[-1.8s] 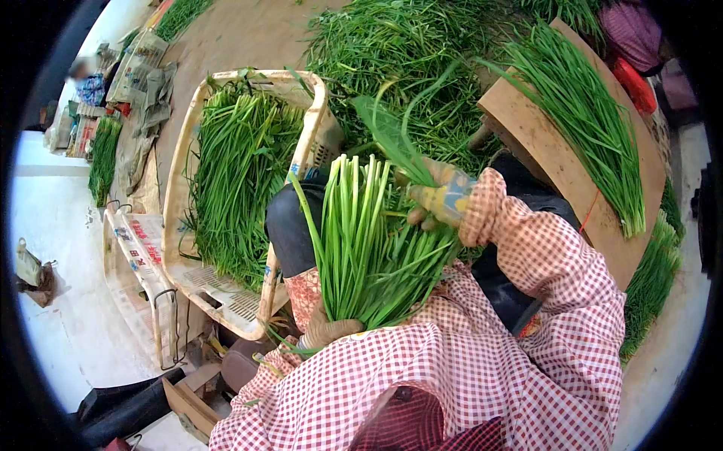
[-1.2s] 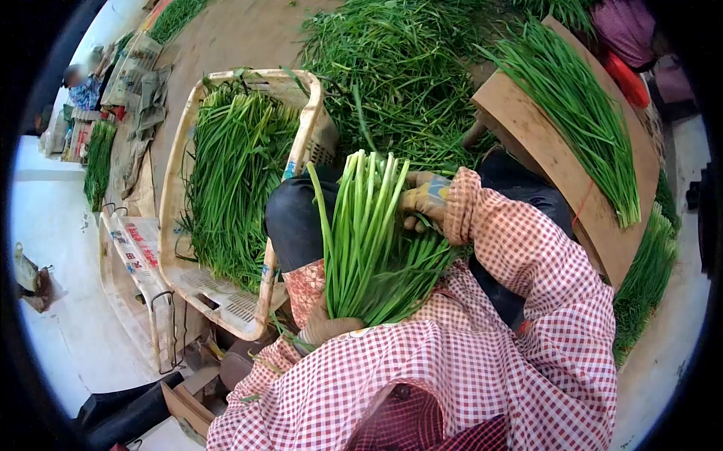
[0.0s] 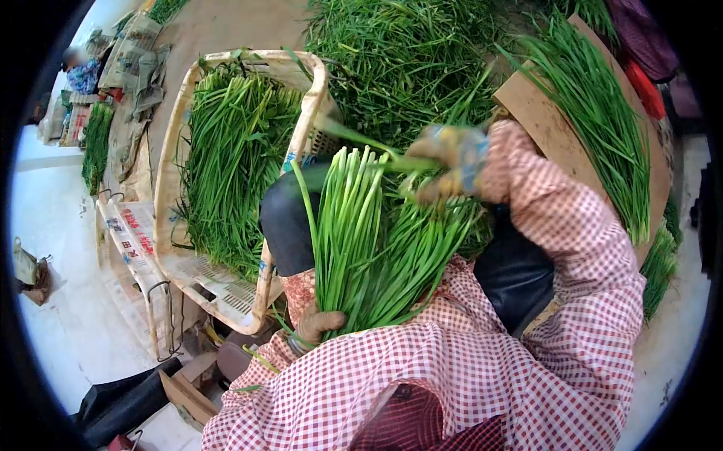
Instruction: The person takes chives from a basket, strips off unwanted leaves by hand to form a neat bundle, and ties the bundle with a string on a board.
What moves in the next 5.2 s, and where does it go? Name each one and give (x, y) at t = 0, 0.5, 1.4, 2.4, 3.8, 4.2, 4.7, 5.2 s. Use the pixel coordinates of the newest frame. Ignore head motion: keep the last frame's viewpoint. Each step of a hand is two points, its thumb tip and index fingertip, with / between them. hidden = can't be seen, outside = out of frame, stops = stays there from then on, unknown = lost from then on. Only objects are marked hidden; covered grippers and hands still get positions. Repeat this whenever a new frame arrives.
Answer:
bunch of green chives: (371, 250) (367, 258) (365, 267) (358, 260) (358, 249) (377, 250) (371, 253) (364, 251)
handful of loose chive leaves: (384, 154) (395, 143) (400, 208) (384, 138) (428, 157) (418, 116) (443, 64) hidden
left hand: (342, 320)/(352, 279) (338, 328)/(343, 291) (335, 343)/(338, 307) (345, 336)/(319, 307) (348, 333)/(332, 292) (349, 335)/(344, 293) (347, 330)/(340, 295) (340, 344)/(324, 294)
right hand: (420, 197)/(414, 155) (422, 152)/(425, 149) (387, 196)/(386, 199) (413, 148)/(415, 138) (436, 207)/(427, 200) (429, 153)/(423, 133) (433, 101)/(441, 91) (450, 171)/(400, 173)

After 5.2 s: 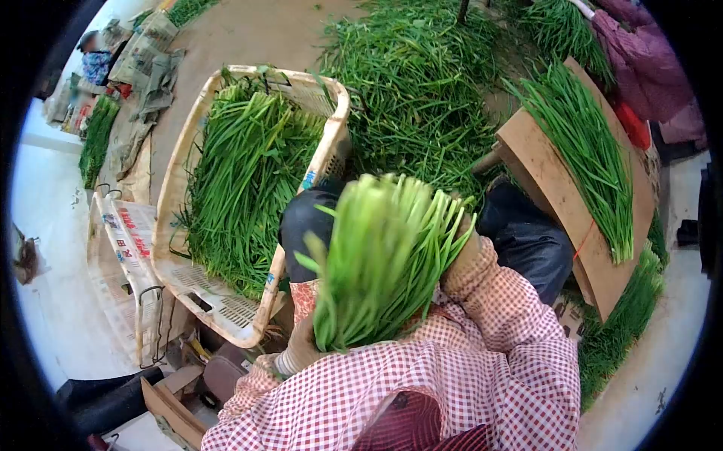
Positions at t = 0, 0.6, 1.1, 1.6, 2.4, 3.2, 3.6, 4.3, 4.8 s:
bunch of green chives: (382, 265) (434, 275) (468, 291) (449, 275) (408, 272) (423, 270) (427, 265) (411, 274) (412, 279)
left hand: (351, 355)/(338, 306) (368, 344)/(392, 317) (391, 318)/(405, 297) (440, 291)/(461, 259) (398, 303)/(403, 271) (415, 294)/(402, 257) (415, 293)/(404, 258) (399, 295)/(394, 264) (386, 298)/(387, 269)
right hand: (462, 197)/(417, 197) (484, 169)/(442, 163) (515, 211)/(476, 203) (490, 192)/(461, 186) (446, 281)/(445, 267) (433, 235)/(440, 204) (442, 176)/(446, 172) (494, 185)/(496, 168) (496, 267)/(492, 255)

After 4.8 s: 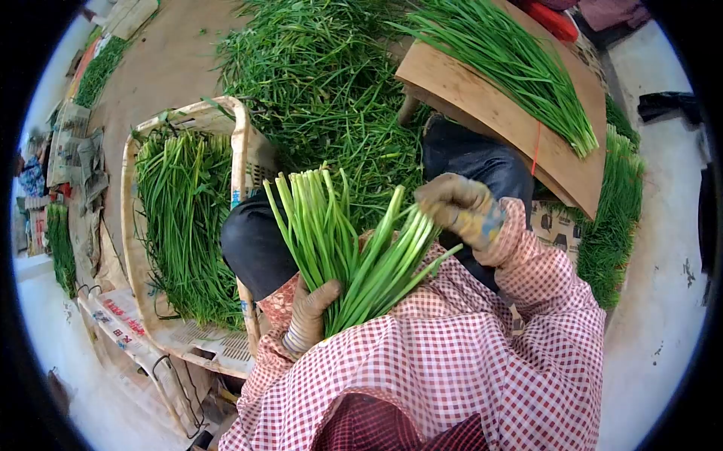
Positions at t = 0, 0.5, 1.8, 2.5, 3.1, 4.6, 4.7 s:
bunch of green chives: (352, 257) (351, 252) (349, 261) (377, 229) (368, 234) (340, 182) (354, 123)
left hand: (335, 285)/(333, 254) (337, 280)/(336, 253) (330, 300)/(340, 252) (411, 255)/(369, 179) (395, 248)/(351, 199) (273, 278)/(174, 211) (199, 305)/(130, 289)
right hand: (433, 211)/(426, 200) (402, 206)/(399, 200) (377, 127)/(312, 135) (366, 138)/(341, 159) (363, 186)/(361, 160) (450, 12)/outside outside

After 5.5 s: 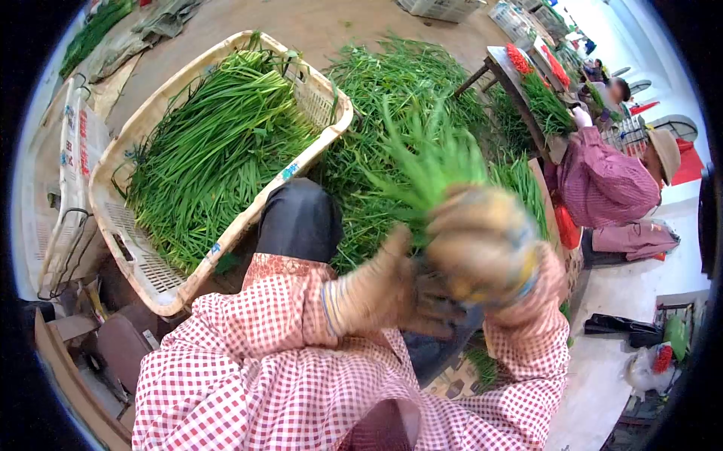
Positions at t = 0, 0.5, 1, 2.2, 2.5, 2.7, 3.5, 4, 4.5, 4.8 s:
bunch of green chives: (441, 180) (378, 199) (443, 166) (416, 119) (437, 236) (434, 305) (434, 312) (449, 288) (473, 223) (526, 252)
left hand: (394, 234)/(455, 264) (357, 238)/(406, 222) (444, 250)/(462, 223) (448, 211)/(465, 205) (414, 365)/(435, 348) (418, 322)/(423, 313) (459, 263)/(467, 256) (415, 219)/(417, 208) (472, 233)/(490, 242) (521, 213)/(531, 215)
right hand: (432, 265)/(436, 246) (349, 371)/(331, 354) (417, 302)/(471, 231) (471, 239)/(503, 190) (493, 323)/(507, 288) (471, 378)/(489, 352) (463, 362)/(473, 340) (501, 331)/(500, 299) (490, 278)/(491, 274) (531, 305)/(526, 286)

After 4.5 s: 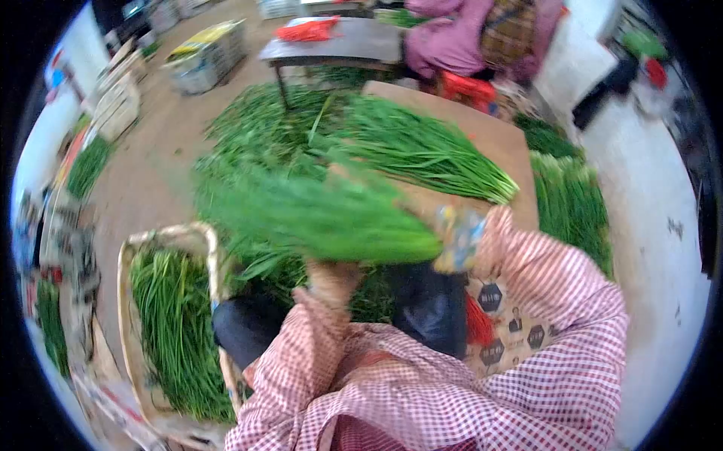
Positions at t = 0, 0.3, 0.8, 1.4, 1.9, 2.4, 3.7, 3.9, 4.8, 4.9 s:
bunch of green chives: (328, 216) (401, 178) (432, 150) (449, 148) (449, 148) (429, 154) (430, 149) (428, 154) stops
red tying string: (458, 216) (458, 216) (458, 216) (458, 216) (458, 216) (458, 216) (458, 216) (458, 216) (485, 154) (484, 157)
left hand: (315, 237)/(358, 212) (350, 162)/(372, 145) (326, 84)/(308, 77) (470, 193)/(490, 151) (470, 193)/(487, 154) (465, 192)/(476, 158) (463, 195)/(469, 159) (463, 193)/(468, 160) stops
right hand: (402, 229)/(408, 220) (463, 208)/(449, 192) (485, 182)/(477, 157) (494, 194)/(494, 163) (503, 181)/(510, 167) (482, 183)/(480, 171) (483, 189)/(482, 168) (484, 150)/(483, 152) (496, 142)/(496, 142) (490, 153)/(488, 152)

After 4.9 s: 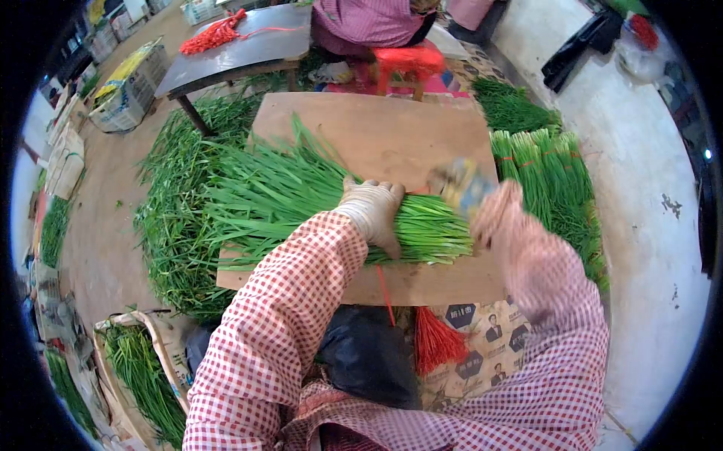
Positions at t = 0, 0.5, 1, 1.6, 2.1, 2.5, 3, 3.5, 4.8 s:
bunch of green chives: (328, 209) (314, 204) (316, 212) (333, 219) (319, 223) (316, 218) (312, 217) (326, 220) (346, 249)
red tying string: (416, 192) (410, 214) (410, 219) (405, 286) (410, 225) (413, 212) (406, 198) (400, 262) (449, 264)
left hand: (395, 256)/(399, 193) (393, 258)/(408, 194) (398, 263)/(405, 196) (401, 260)/(401, 196) (401, 259)/(396, 198) (402, 256)/(398, 197) (399, 261)/(394, 204) (400, 256)/(400, 196) (430, 264)/(432, 262)
right hand: (425, 183)/(423, 179) (401, 310)/(384, 295) (408, 291)/(403, 287) (406, 327)/(405, 323) (413, 242)/(424, 210) (409, 226)/(427, 201) (400, 206)/(401, 198) (399, 307)/(398, 308) (486, 245)/(482, 238)

